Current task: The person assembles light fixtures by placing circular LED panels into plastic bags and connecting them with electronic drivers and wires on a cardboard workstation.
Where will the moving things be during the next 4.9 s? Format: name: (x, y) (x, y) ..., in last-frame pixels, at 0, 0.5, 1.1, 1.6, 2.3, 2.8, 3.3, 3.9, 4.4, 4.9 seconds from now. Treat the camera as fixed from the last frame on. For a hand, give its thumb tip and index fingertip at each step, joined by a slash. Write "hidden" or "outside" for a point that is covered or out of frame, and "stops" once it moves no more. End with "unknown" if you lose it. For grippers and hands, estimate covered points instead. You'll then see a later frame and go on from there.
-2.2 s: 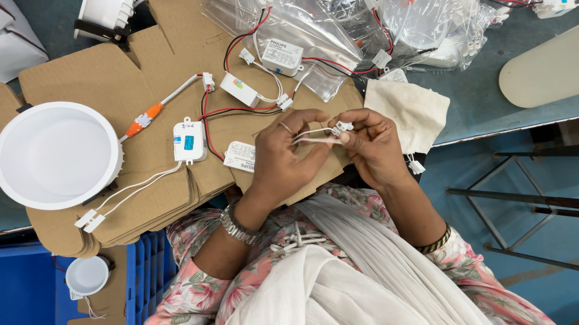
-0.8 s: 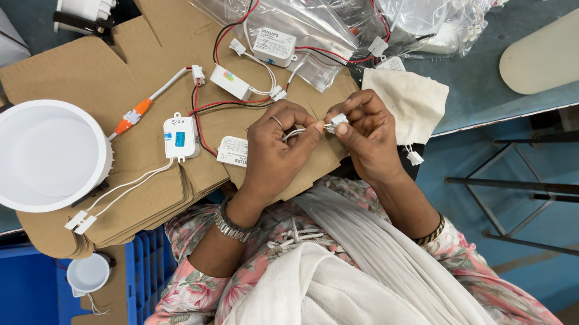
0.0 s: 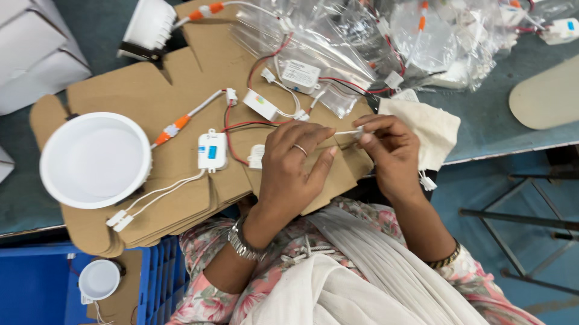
large white round LED downlight: (95, 160) (95, 160) (115, 165) (168, 142) (153, 144) stops
Philips LED driver with white leads and connector: (258, 157) (267, 164) (267, 164) (266, 159) (281, 173) stops
white LED driver with blue sticker: (213, 151) (213, 151) (213, 151) (231, 150) (218, 152) stops
stack of clear plastic bags: (312, 61) (312, 61) (312, 61) (315, 52) (311, 40) (353, 53) outside (283, 5) (304, 20) outside
left hand: (333, 148)/(331, 131) (213, 196)/(206, 184) (142, 192)/(74, 181) (180, 177)/(99, 142) (313, 154)/(310, 130) (348, 101)/(357, 56) (352, 115)/(359, 96) (344, 108)/(344, 85) (322, 79)/(325, 76) (328, 29)/(328, 29)
right hand: (363, 136)/(366, 128) (387, 109)/(394, 97) (342, 106)/(344, 100) (375, 70)/(381, 66) (356, 52)/(357, 39) (424, 9)/(411, 53) outside/(499, 19) outside/(349, 10) outside/(384, 27) outside

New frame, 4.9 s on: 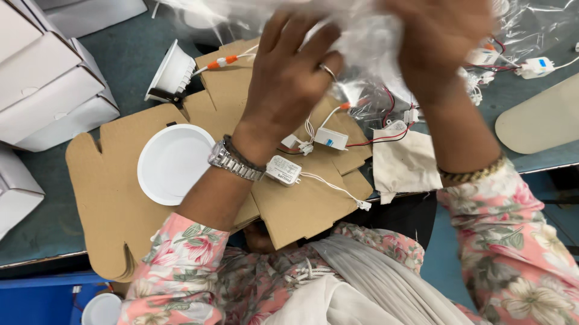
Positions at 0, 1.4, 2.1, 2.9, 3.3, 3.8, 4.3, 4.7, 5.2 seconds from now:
clear plastic bag: hidden (315, 60) (285, 62) (284, 89) (283, 96) (279, 99) (282, 102) stops
stack of clear plastic bags: (335, 32) (293, 73) stops
left hand: (324, 68)/(324, 68) (331, 122)/(319, 124) (290, 90)/(293, 82) (304, 149)/(301, 147) (312, 156)/(305, 156) (313, 158)/(303, 158) (301, 162)/(291, 166) (297, 159)/(295, 158) (299, 159)/(295, 157)
right hand: (384, 17)/(368, 25) (346, 122)/(352, 88) (334, 133)/(332, 123) (317, 145)/(313, 142) (313, 151)/(310, 145) (315, 152)/(312, 147) (317, 152)/(315, 150) (320, 149)/(323, 150) (315, 155)/(314, 152)

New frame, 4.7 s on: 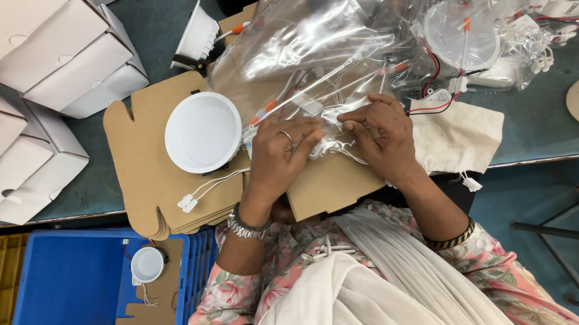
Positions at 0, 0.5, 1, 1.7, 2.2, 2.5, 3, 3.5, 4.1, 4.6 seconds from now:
clear plastic bag: (303, 68) (302, 68) (305, 68) (306, 69) (308, 65) (322, 57) (292, 59) (285, 55) (282, 68) (289, 54)
left hand: (319, 135)/(316, 133) (321, 135)/(316, 132) (328, 138)/(317, 140) (332, 139)/(313, 145) (328, 140)/(323, 138) (366, 141)/(336, 95) unknown
right hand: (345, 122)/(348, 123) (339, 130)/(339, 126) (348, 119)/(348, 119) (346, 123)/(347, 123) (345, 125)/(346, 123) (346, 130)/(346, 125) (330, 149)/(337, 118) (316, 149)/(328, 113) (319, 146)/(325, 119) (319, 150)/(319, 130)

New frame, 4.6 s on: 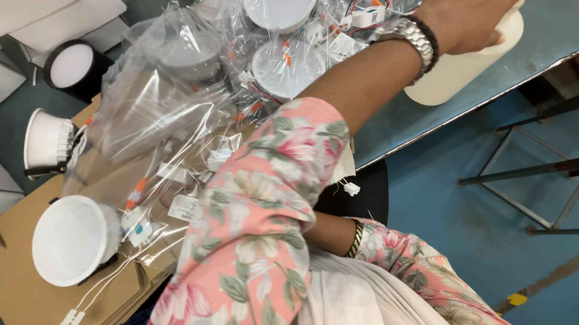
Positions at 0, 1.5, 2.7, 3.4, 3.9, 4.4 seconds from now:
clear plastic bag: (154, 149) (174, 174) (163, 142) (192, 190) (180, 194) (187, 198)
right hand: (221, 216)/(213, 200) (237, 194)/(234, 190) (226, 218)/(217, 197) (239, 206)/(233, 203) (231, 218)/(226, 217) (236, 222)/(229, 220)

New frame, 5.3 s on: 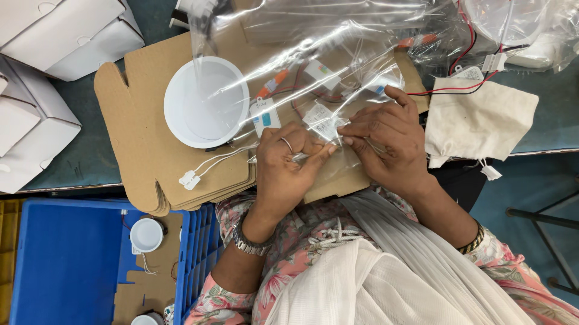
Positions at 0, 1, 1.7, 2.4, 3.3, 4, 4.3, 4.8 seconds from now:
clear plastic bag: (299, 81) (316, 78) (308, 80) (296, 78) (274, 22) outside outside outside
left hand: (332, 149)/(315, 153) (329, 147)/(323, 140) (331, 146)/(329, 140) (316, 130)/(314, 129) (254, 78)/(253, 18) (279, 86)/(292, 35) (306, 79)/(340, 15) (345, 89)/(372, 57)
right hand: (345, 138)/(345, 131) (350, 134)/(351, 129) (354, 130)/(355, 125) (340, 137)/(346, 130) (319, 131)/(325, 123) (304, 100)/(300, 88) outside outside

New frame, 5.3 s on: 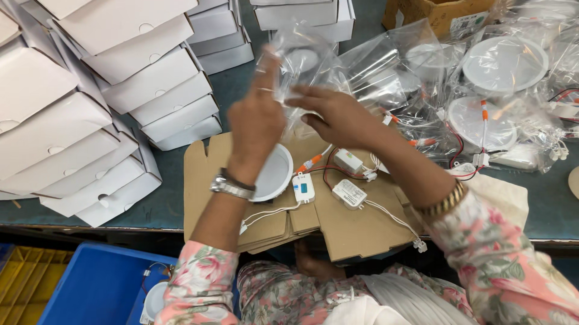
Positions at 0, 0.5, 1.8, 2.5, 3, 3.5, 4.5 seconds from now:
large white round LED downlight: (268, 172) (263, 170) (343, 159) (287, 123) (278, 131) (310, 111) (540, 24)
Philips LED driver with white leads and connector: (349, 193) (349, 193) (349, 193) (349, 193) (349, 193) (398, 202) (455, 213)
white LED driver with blue sticker: (303, 187) (303, 187) (303, 187) (303, 187) hidden hidden (434, 190)
clear plastic bag: (303, 72) (222, 100) (249, 107) (293, 153) (296, 153) (311, 122) (525, 47)
left hand: (271, 103)/(273, 67) (194, 116)/(189, 87) (269, 167)/(270, 115) (366, 242)/(405, 213) (295, 193)/(283, 168) (315, 162)/(297, 141) (301, 207)/(297, 193)
right hand: (312, 119)/(296, 97) (284, 157)/(303, 159) (327, 141)/(308, 137) (308, 163)/(302, 144) (301, 183)/(319, 142) (347, 168)/(400, 98) (538, 34)/outside

